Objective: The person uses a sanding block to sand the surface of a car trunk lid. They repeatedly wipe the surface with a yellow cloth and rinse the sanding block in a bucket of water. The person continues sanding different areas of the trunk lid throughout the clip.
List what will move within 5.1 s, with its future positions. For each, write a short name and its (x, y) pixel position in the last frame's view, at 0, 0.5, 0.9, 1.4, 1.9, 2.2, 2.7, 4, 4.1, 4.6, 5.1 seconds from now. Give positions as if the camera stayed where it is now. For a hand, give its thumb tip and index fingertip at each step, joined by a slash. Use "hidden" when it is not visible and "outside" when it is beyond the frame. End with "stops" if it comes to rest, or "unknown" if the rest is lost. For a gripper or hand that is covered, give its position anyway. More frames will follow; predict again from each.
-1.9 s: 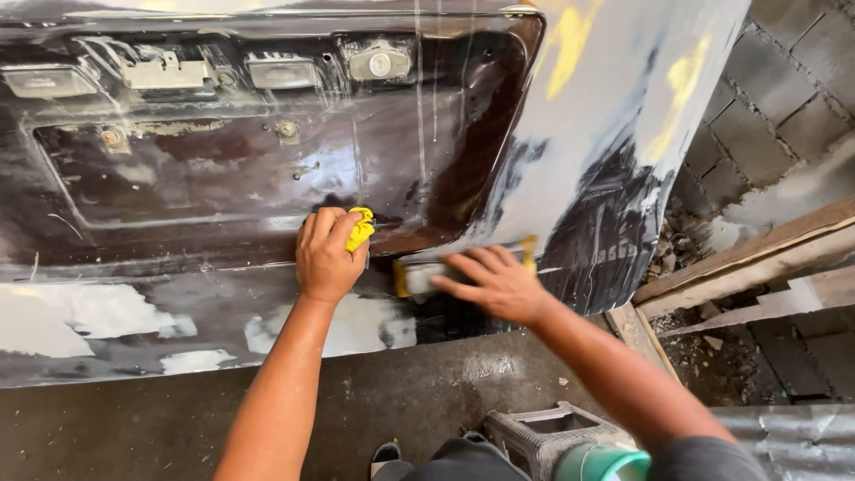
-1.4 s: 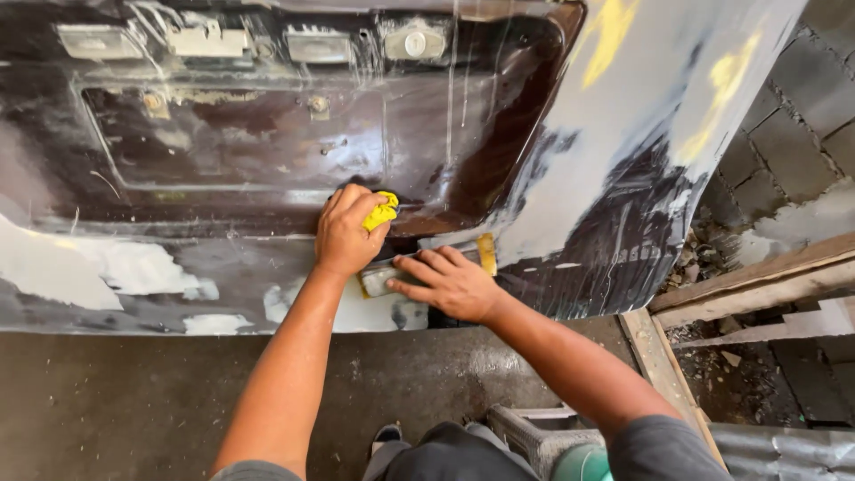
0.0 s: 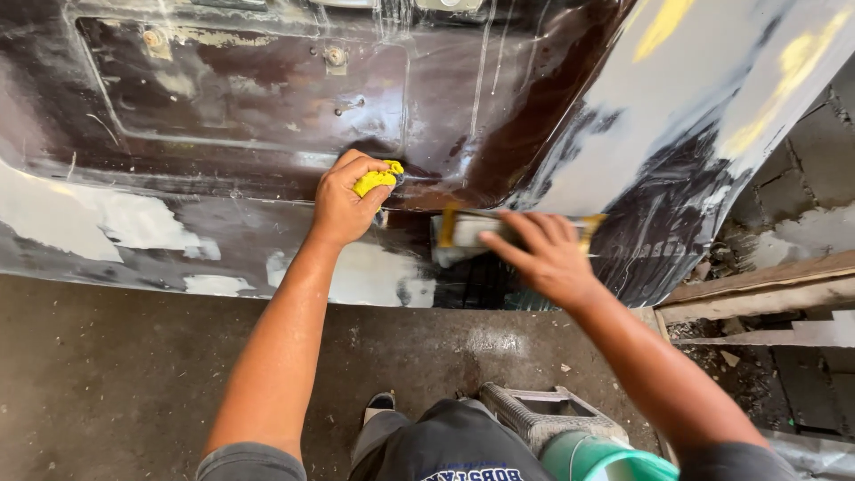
sanding block with yellow sandpaper: (518, 232) (465, 244) (455, 256) (506, 254) (527, 223) (455, 250) (444, 244) (508, 246) (534, 237) (503, 232) (482, 243)
yellow and gray cloth: (377, 179) (373, 179) (378, 181) (380, 181) (379, 178) (373, 178) (361, 185) (458, 177) (465, 175) (365, 162) (368, 161)
left hand: (389, 189)/(386, 170) (385, 186)/(382, 169) (389, 186)/(385, 170) (391, 188)/(386, 170) (389, 186)/(385, 168) (384, 186)/(381, 167) (368, 192)/(364, 172) (469, 182)/(458, 171) (469, 181)/(459, 171) (384, 159)/(370, 154) (385, 160)/(372, 155)
right hand: (515, 261)/(481, 234) (470, 262)/(431, 248) (455, 271)/(419, 263) (496, 269)/(463, 260) (504, 244)/(485, 230) (462, 262)/(427, 252) (446, 265)/(408, 246) (503, 266)/(467, 249) (521, 261)/(490, 240) (492, 254)/(461, 235) (478, 262)/(439, 250)

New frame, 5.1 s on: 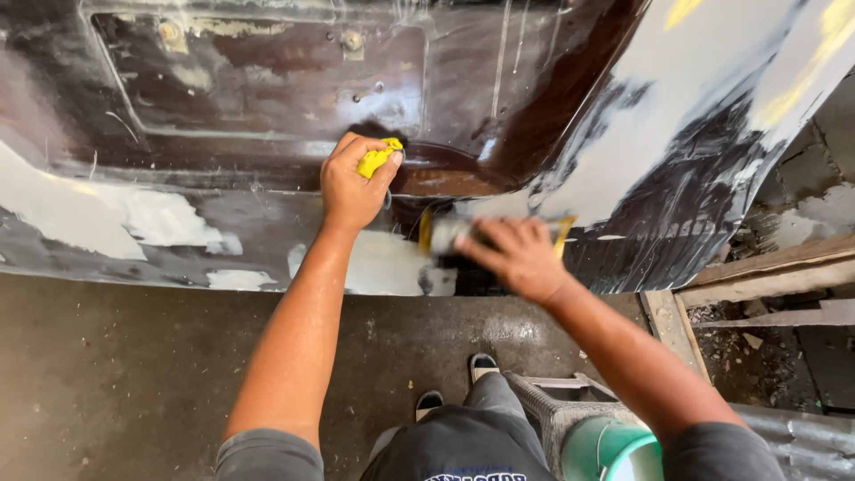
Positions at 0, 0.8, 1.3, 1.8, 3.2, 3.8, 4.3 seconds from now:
sanding block with yellow sandpaper: (496, 237) (507, 258) (522, 236) (545, 227) (518, 221) (660, 186) (637, 191)
yellow and gray cloth: (379, 156) (382, 162) (385, 161) (383, 167) (397, 173) (524, 183) (484, 190)
left hand: (396, 155)/(384, 151) (400, 161)/(387, 153) (402, 162)/(388, 155) (401, 165)/(388, 158) (412, 175)/(401, 166) (564, 223)/(556, 222) (528, 228)/(522, 229)
right hand: (492, 256)/(452, 245) (511, 262)/(472, 254) (518, 258)/(476, 246) (531, 251)/(497, 233) (522, 238)/(487, 223) (637, 211)/(646, 178) (617, 214)/(632, 181)

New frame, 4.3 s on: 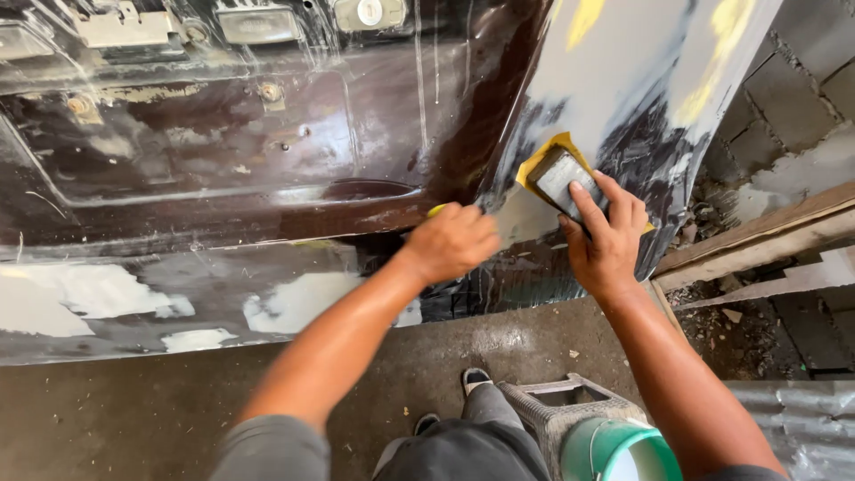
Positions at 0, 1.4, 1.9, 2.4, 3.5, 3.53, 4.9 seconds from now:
sanding block with yellow sandpaper: (583, 195) (519, 242) (470, 245) (442, 236) (512, 235) (518, 234) (534, 273)
yellow and gray cloth: (438, 212) (323, 219) (326, 220) (328, 217) (350, 221) (365, 225) (515, 256)
left hand: (486, 244)/(481, 245) (339, 213)/(323, 211) (339, 213)/(324, 212) (340, 214)/(326, 212) (366, 221)/(351, 215) (377, 223)/(362, 216) (509, 230)/(522, 223)
right hand: (568, 219)/(575, 187) (521, 258)/(479, 257) (477, 262)/(437, 254) (462, 252)/(409, 250) (515, 241)/(482, 233) (519, 251)/(481, 240) (551, 264)/(560, 232)

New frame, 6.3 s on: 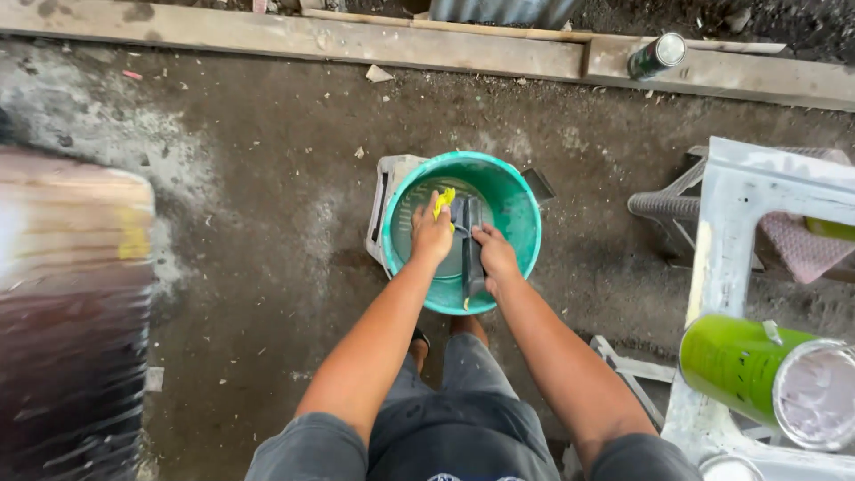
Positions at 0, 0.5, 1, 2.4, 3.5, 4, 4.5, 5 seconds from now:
sanding block with yellow sandpaper: (472, 250) (462, 250) (468, 247) (451, 243) (466, 262) (234, 311) (132, 342) (126, 364)
yellow and gray cloth: (448, 208) (448, 207) (448, 206) (431, 214) (432, 266) outside hidden hidden
left hand: (446, 207)/(435, 191) (442, 235)/(442, 224) (445, 234)/(439, 228) (424, 216)/(420, 205) (422, 243)/(425, 245) (7, 289)/outside (9, 398)/(4, 401) outside
right hand: (476, 227)/(479, 223) (459, 230)/(472, 225) (469, 227)/(476, 225) (455, 224)/(456, 222) (445, 257)/(448, 227) (205, 305)/(197, 263) (109, 338)/(122, 291) (101, 363)/(111, 310)

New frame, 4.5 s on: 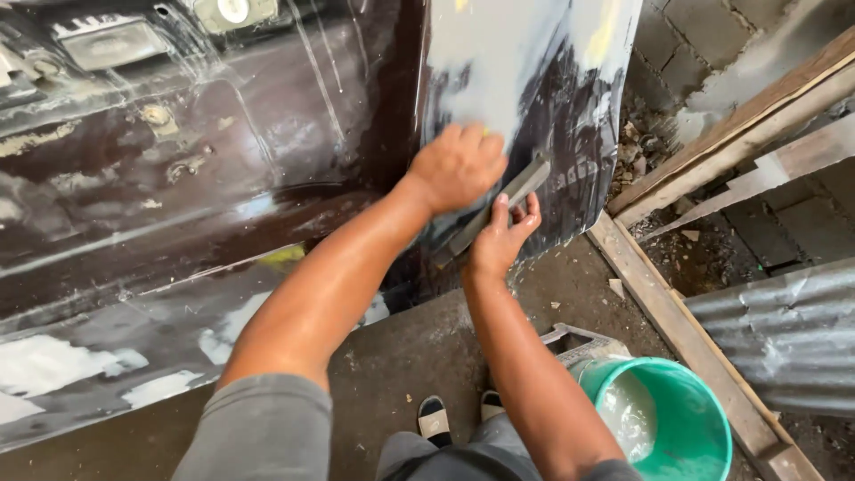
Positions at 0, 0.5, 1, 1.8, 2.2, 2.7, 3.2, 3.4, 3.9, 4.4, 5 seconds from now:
sanding block with yellow sandpaper: (492, 211) (485, 215) (481, 181) (514, 120) (469, 165) (490, 156) (499, 154) (529, 115) (490, 145) (469, 181) (476, 160)
left hand: (490, 168)/(484, 166) outside outside (406, 176)/(396, 161) (403, 171)/(388, 162) stops
right hand: (503, 199)/(528, 193) (494, 202)/(519, 193) (457, 181)/(503, 160) (498, 130)/(524, 90) (449, 169)/(491, 137) (468, 156)/(511, 127) (477, 150)/(522, 124) (509, 106)/(553, 81) (469, 135)/(517, 107) (443, 181)/(489, 155) (455, 158)/(495, 128)

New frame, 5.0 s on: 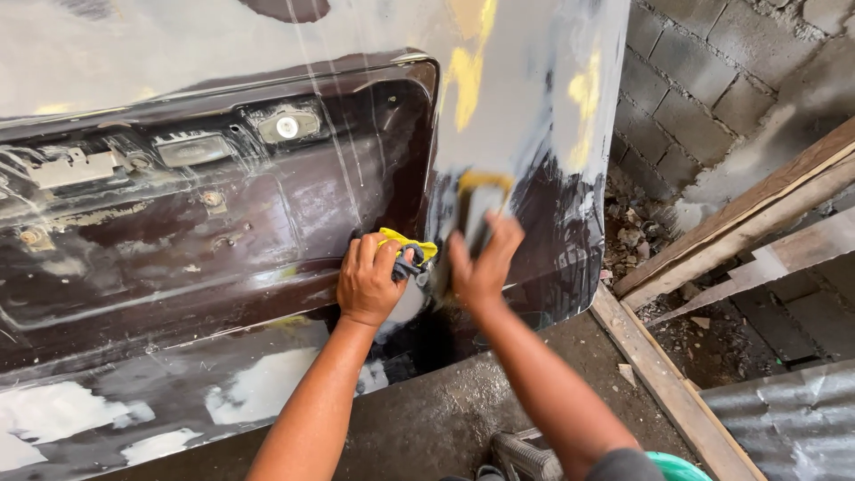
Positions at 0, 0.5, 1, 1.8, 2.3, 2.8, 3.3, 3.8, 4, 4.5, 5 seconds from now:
sanding block with yellow sandpaper: (476, 239) (460, 260) (457, 265) (526, 182) (498, 193) (485, 226) (484, 230) (469, 247) (537, 186) (510, 216) (482, 235)
right hand: (457, 236)/(492, 213) (435, 258)/(475, 234) (444, 264)/(478, 239) (502, 177)/(543, 150) (478, 193)/(506, 165) (465, 228)/(493, 200) (461, 240)/(491, 208) (445, 257)/(477, 227) (517, 178)/(554, 154) (490, 216)/(522, 190) (461, 242)/(495, 214)

